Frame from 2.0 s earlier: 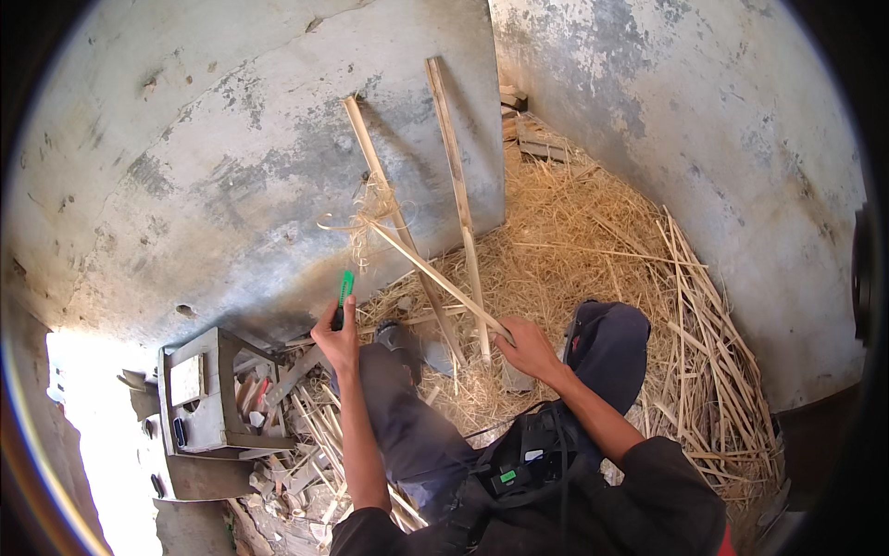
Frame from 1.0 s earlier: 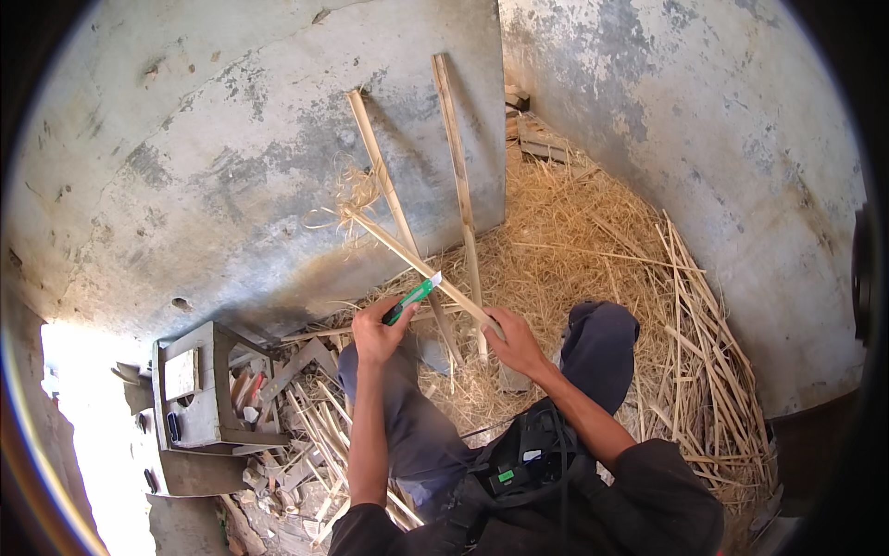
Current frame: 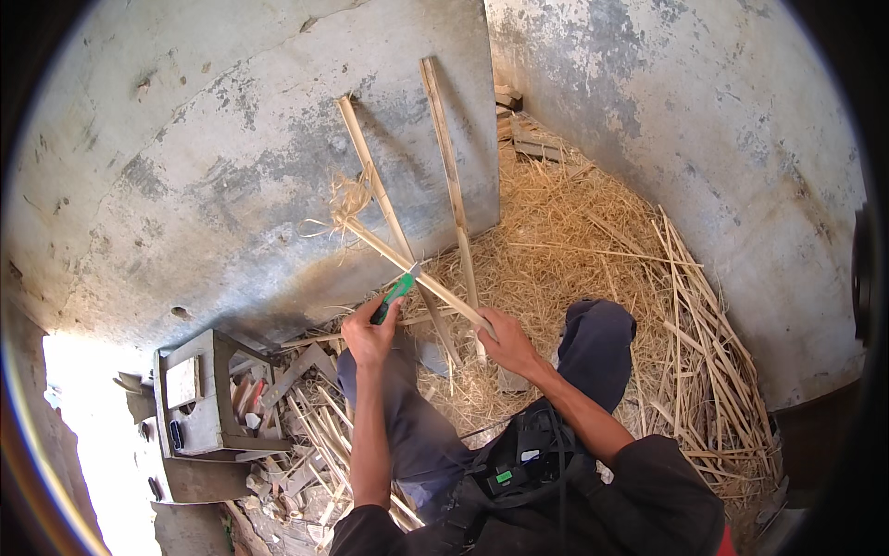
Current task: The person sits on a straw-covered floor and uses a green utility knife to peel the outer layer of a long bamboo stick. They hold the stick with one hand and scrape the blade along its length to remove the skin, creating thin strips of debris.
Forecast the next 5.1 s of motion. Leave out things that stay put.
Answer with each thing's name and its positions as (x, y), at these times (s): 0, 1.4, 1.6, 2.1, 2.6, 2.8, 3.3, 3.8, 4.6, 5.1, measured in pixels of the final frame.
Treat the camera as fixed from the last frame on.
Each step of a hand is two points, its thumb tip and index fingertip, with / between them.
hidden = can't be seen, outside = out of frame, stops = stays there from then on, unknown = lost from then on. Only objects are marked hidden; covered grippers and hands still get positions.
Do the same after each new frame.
green utility knife: (396, 292) (396, 303) (405, 306) (385, 294) (387, 295) (390, 296) (379, 293) (374, 294) (399, 303) (393, 299)
left hand: (399, 301)/(384, 295) (399, 312)/(389, 305) (404, 312)/(395, 305) (391, 304)/(378, 296) (395, 306)/(381, 296) (391, 304)/(377, 297) (387, 302)/(372, 295) (378, 298)/(362, 295) (399, 311)/(388, 301) (394, 306)/(381, 297)

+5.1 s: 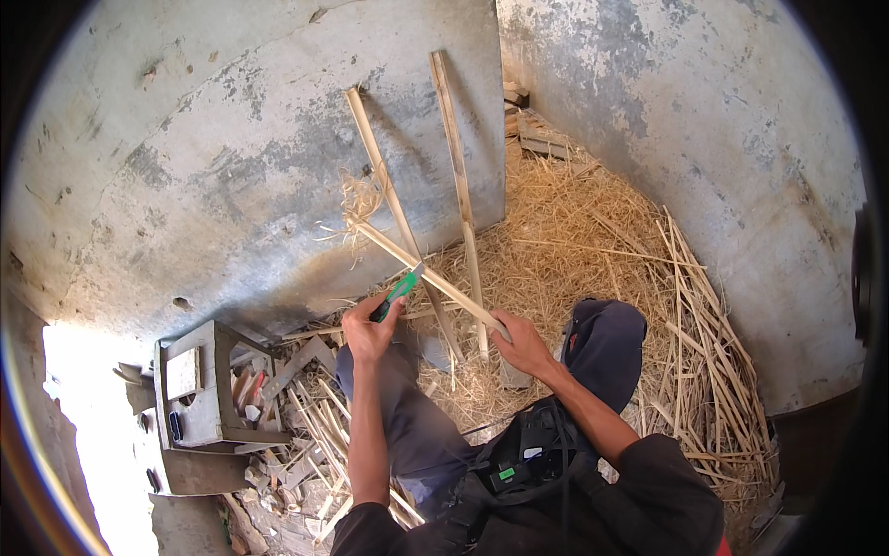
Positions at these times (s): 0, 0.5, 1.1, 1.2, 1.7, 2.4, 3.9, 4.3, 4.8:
green utility knife: (397, 292) (371, 282) (345, 281) (354, 281) (409, 297) (396, 288) (389, 291) (412, 300) (419, 303)
long bamboo stick: (429, 275) (425, 282) (422, 292) (423, 286) (430, 272) (431, 273) (429, 276) (425, 271) (422, 269)
left hand: (399, 299)/(385, 290) (375, 287)/(360, 285) (352, 283)/(341, 283) (361, 285)/(349, 284) (410, 305)/(401, 295) (398, 296)/(383, 288) (392, 298)/(382, 292) (414, 312)/(406, 300) (418, 313)/(410, 299)

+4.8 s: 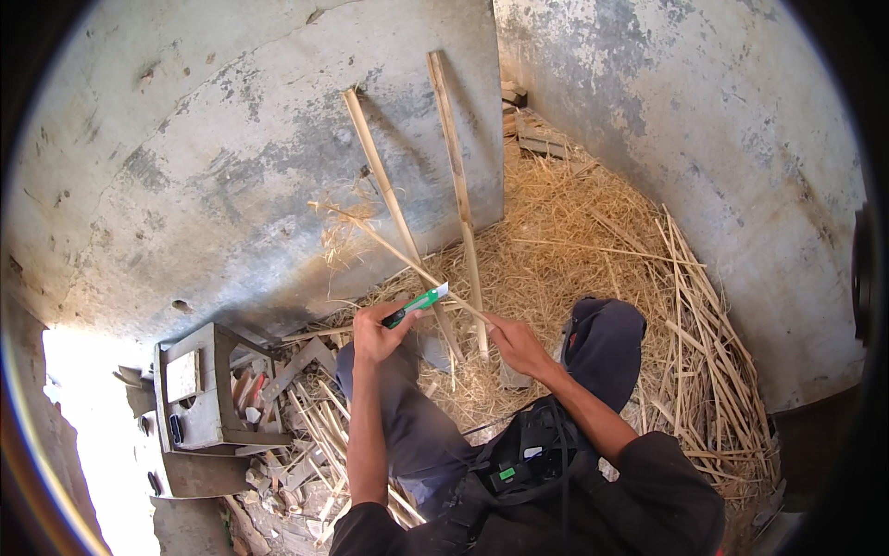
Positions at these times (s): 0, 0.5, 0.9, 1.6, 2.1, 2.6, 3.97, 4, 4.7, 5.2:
green utility knife: (418, 304) (417, 300) (402, 292) (362, 293) (404, 294) (385, 285) (383, 284) (384, 284) (387, 286) (359, 281)
long bamboo stick: (421, 270) (421, 266) (423, 269) (425, 273) (422, 275) (423, 280) (424, 280) (425, 280) (424, 281) (424, 292)
left hand: (417, 314)/(410, 300) (416, 310)/(406, 298) (399, 297)/(387, 288) (369, 298)/(357, 293) (406, 303)/(396, 293) (386, 292)/(374, 286) (387, 293)/(374, 288) (388, 294)/(374, 289) (386, 291)/(370, 288) (364, 284)/(347, 284)

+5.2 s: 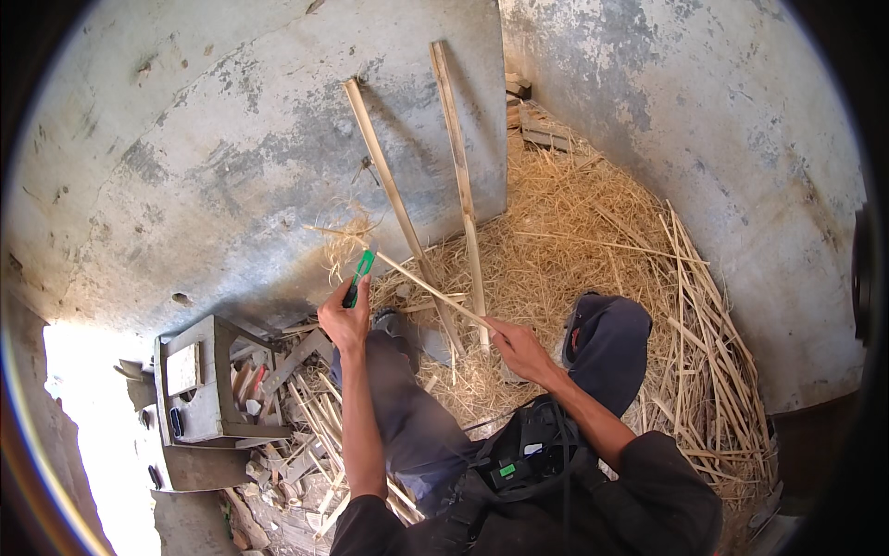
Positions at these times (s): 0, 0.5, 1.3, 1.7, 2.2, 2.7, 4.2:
green utility knife: (360, 274) (344, 273) (382, 277) (406, 291) (403, 286) (383, 277) (384, 278)
left hand: (364, 277)/(347, 277) (347, 276)/(340, 280) (386, 285)/(373, 283) (407, 300)/(394, 292) (405, 295)/(391, 288) (385, 283)/(369, 282) (384, 285)/(370, 285)

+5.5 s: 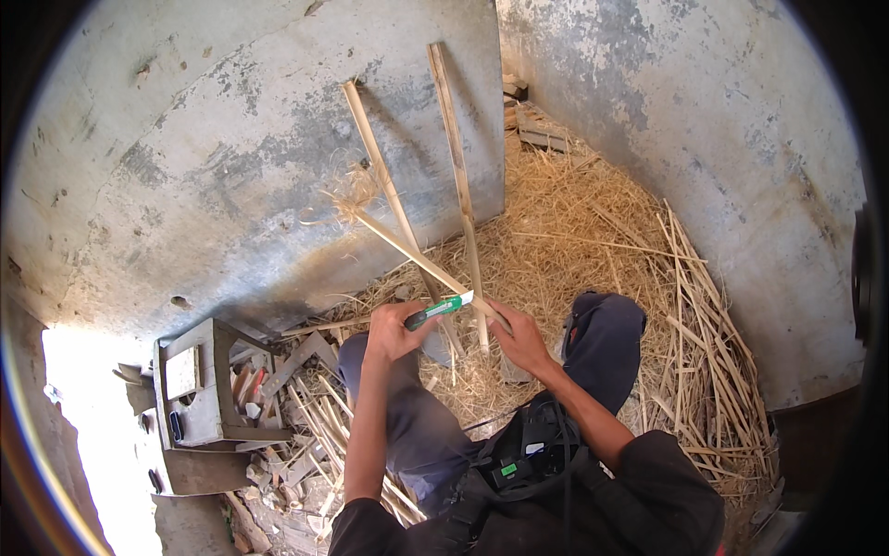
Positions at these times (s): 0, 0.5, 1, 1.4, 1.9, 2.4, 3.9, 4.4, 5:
green utility knife: (439, 309) (438, 310) (445, 319) (436, 307) (442, 313) (431, 302) (438, 314) (416, 301) (387, 297)
left hand: (437, 319)/(426, 309) (440, 319)/(430, 309) (446, 329)/(439, 310) (438, 319)/(429, 300) (442, 323)/(438, 301) (430, 315)/(421, 299) (438, 323)/(430, 307) (414, 308)/(401, 294) (395, 301)/(379, 290)

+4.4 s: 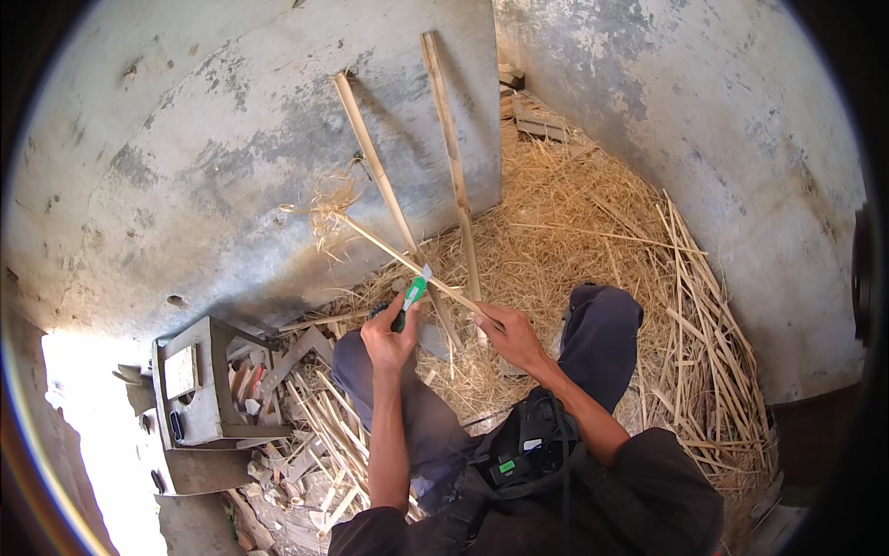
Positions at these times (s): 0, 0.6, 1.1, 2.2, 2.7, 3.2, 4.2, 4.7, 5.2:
green utility knife: (413, 296) (383, 292) (429, 308) (380, 286) (372, 286) (435, 313) (381, 284) (374, 291) (426, 306)
left hand: (410, 303)/(397, 289) (390, 297)/(374, 285) (432, 316)/(423, 300) (383, 292)/(367, 284) (381, 293)/(368, 284) (435, 322)/(429, 307) (390, 292)/(375, 282) (386, 295)/(380, 297) (435, 309)/(429, 297)

